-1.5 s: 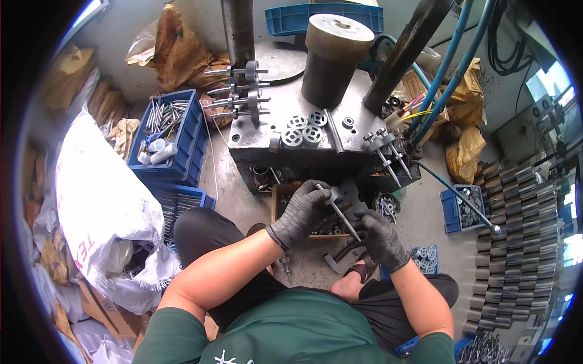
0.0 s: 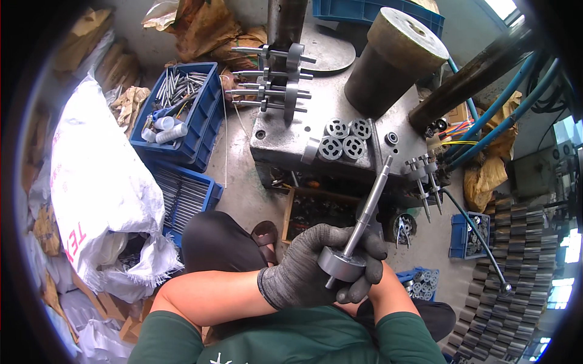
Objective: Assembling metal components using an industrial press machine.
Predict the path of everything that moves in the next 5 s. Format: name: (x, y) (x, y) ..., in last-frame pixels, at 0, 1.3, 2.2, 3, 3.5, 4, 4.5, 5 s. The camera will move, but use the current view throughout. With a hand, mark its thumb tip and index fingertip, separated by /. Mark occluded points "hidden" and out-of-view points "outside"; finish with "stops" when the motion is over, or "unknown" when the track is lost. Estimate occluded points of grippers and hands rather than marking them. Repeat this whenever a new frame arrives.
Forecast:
steel shaft with rotor: (350, 249) (366, 278) (388, 268) (400, 264) (386, 243) (371, 211) (367, 196) (408, 202)
small metal ring: hidden hidden (430, 245) (434, 250) (391, 225) (371, 189) hidden hidden
slim steel pressing tube: (375, 146) (375, 146) (375, 146) (375, 146) (375, 146) (375, 146) (370, 146) (416, 156)
blue press lever with ball knob: (479, 235) (479, 235) (479, 235) (479, 235) (479, 235) (477, 233) (467, 224) (466, 225)
left hand: (344, 226)/(381, 251) (367, 260)/(389, 270) (387, 272)/(388, 274) (397, 275)/(395, 271) (388, 241)/(393, 234) (378, 202)/(381, 202) (370, 162)/(374, 179) (418, 198)/(416, 172)
right hand: (337, 222)/(335, 216) (387, 240)/(382, 227) (451, 246)/(438, 223) (448, 251)/(431, 233) (426, 240)/(422, 223) (503, 280)/(510, 272) (490, 270)/(494, 260) (491, 265)/(493, 254)

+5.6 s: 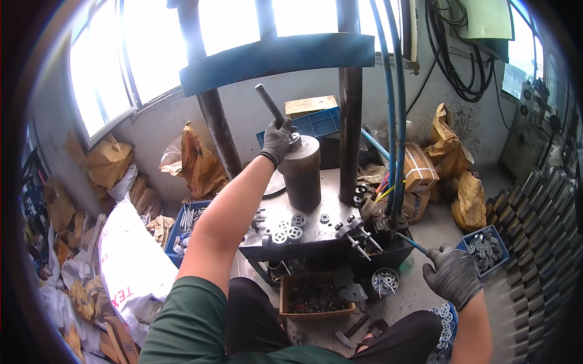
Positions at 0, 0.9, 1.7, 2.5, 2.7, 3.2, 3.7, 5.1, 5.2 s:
steel shaft with rotor: (293, 139) (298, 142) (299, 142) (298, 142) (298, 142) (298, 142) (298, 141) (323, 259) (323, 262)
slim steel pressing tube: (272, 108) (290, 102) (294, 103) (293, 105) (294, 106) (294, 106) (293, 106) (312, 210) (312, 217)
blue press lever with ball knob: (418, 248) (417, 247) (417, 264) (417, 257) (418, 257) (417, 257) (417, 258) (424, 250) (424, 250)
left hand: (289, 117)/(290, 119) (297, 118)/(298, 120) (292, 119)/(299, 119) (291, 119)/(298, 119) (290, 120)/(298, 120) (290, 120)/(298, 120) (289, 120)/(298, 121) (318, 219)/(328, 233) (317, 225)/(325, 238)
right hand: (430, 268)/(434, 257) (428, 274)/(426, 262) (420, 307)/(427, 307) (430, 292)/(428, 287) (430, 298)/(427, 291) (431, 294)/(429, 290) (430, 298)/(426, 291) (435, 178)/(437, 173) (435, 185)/(437, 179)

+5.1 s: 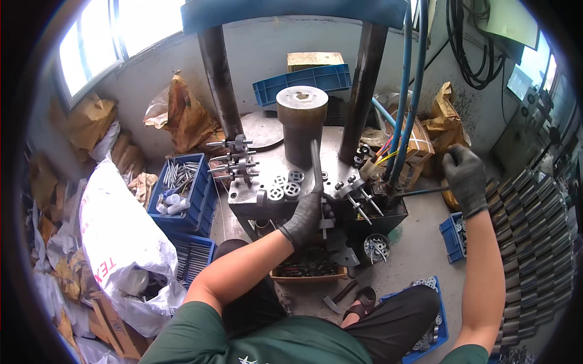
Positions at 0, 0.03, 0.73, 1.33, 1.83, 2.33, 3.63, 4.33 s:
steel shaft with rotor: (325, 221) (324, 224) (335, 243) (336, 241) (339, 239) (358, 243) (334, 239) (234, 155)
small metal ring: hidden hidden (335, 232) (335, 240) (331, 233) (352, 227) (326, 228) hidden
slim steel pressing tube: (317, 167) (316, 175) (310, 183) stops
left hand: (323, 178)/(331, 193) (320, 184)/(328, 198) (340, 235)/(343, 226) (342, 247)/(346, 232) (338, 239)/(342, 224) (327, 229)/(334, 220) (311, 209)/(316, 217) (214, 149)/(219, 153)
right hand: (450, 152)/(451, 148) (450, 159)/(451, 154) (350, 249)/(341, 244) (335, 255)/(331, 250) (359, 239)/(337, 238) (375, 243)/(351, 244) (361, 250)/(345, 249) (339, 254)/(329, 252)

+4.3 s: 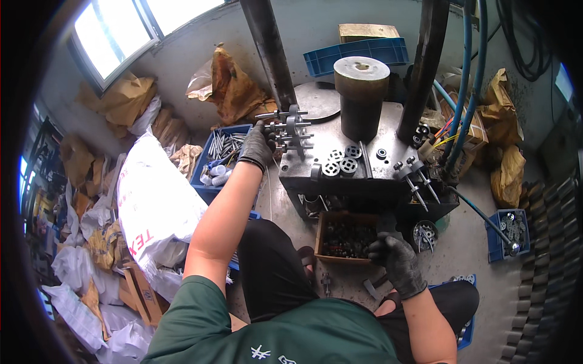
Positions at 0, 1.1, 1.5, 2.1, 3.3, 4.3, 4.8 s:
steel shaft with rotor and bearings: (327, 282) hidden hidden (327, 294) (393, 224) (390, 226) (384, 210)
left hand: (263, 120)/(270, 123) (414, 186)/(421, 188) (415, 182)/(423, 186) (328, 288)/(331, 284) (391, 230)/(397, 209) (387, 213)/(387, 198) (385, 205)/(386, 196)
right hand: (392, 239)/(381, 235) (426, 181)/(428, 183) (419, 186)/(422, 182) (429, 204)/(431, 190) (408, 221)/(393, 213) (399, 240)/(388, 234) (387, 232)/(387, 220)

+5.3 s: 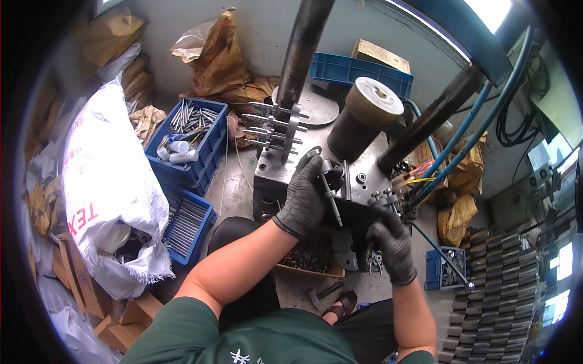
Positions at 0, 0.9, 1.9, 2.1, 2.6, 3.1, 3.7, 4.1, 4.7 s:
steel shaft with rotor and bearings: (325, 182) (303, 170) (324, 186) (329, 194) (340, 226) (349, 270) (353, 275) (372, 251) (377, 116)
thick round steel die cap: (374, 103) (361, 174) (303, 256) (294, 251) stops
slotted half-round steel plate: (344, 250) (344, 250) (344, 250) (343, 245) (352, 254) (361, 258) (357, 258) (383, 228) (379, 94)
left hand: (316, 158)/(322, 152) (289, 142)/(319, 150) (312, 158)/(334, 169) (320, 161)/(345, 177) (333, 189)/(352, 218) (358, 242)/(359, 258) (360, 248)/(361, 264) (353, 224)/(358, 216) (365, 216)/(368, 221)
right hand: (374, 224)/(374, 206) (374, 201)/(379, 160) (310, 249)/(316, 233) (333, 258)/(350, 238) (349, 278)/(355, 256) (350, 284)/(364, 259) (345, 285)/(360, 255) (366, 255)/(388, 223) (371, 115)/(378, 91)

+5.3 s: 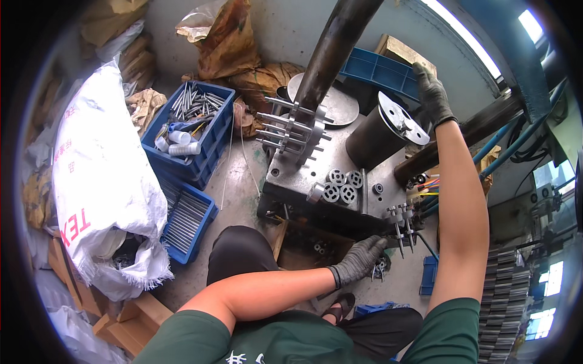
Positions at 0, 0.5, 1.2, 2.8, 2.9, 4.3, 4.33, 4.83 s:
blue press lever with ball knob: (428, 248) (428, 248) (428, 248) (443, 264) (446, 268) (439, 265) (440, 265) (430, 276)
slotted half-round steel plate: (403, 119) (392, 114) (400, 117) stops
left hand: (384, 241)/(385, 248) (386, 249)/(385, 255) (367, 262)/(366, 252) (172, 216)/(168, 207) (172, 216)/(170, 210) (399, 105)/(400, 100) (399, 105)/(400, 100) (399, 103)/(396, 98)
right hand: (411, 72)/(413, 71) (390, 101)/(392, 95) (451, 207)/(447, 198) (455, 291)/(460, 284) (455, 293)/(460, 286) (447, 300)/(450, 290) (446, 302)/(449, 292) (423, 320)/(426, 310)

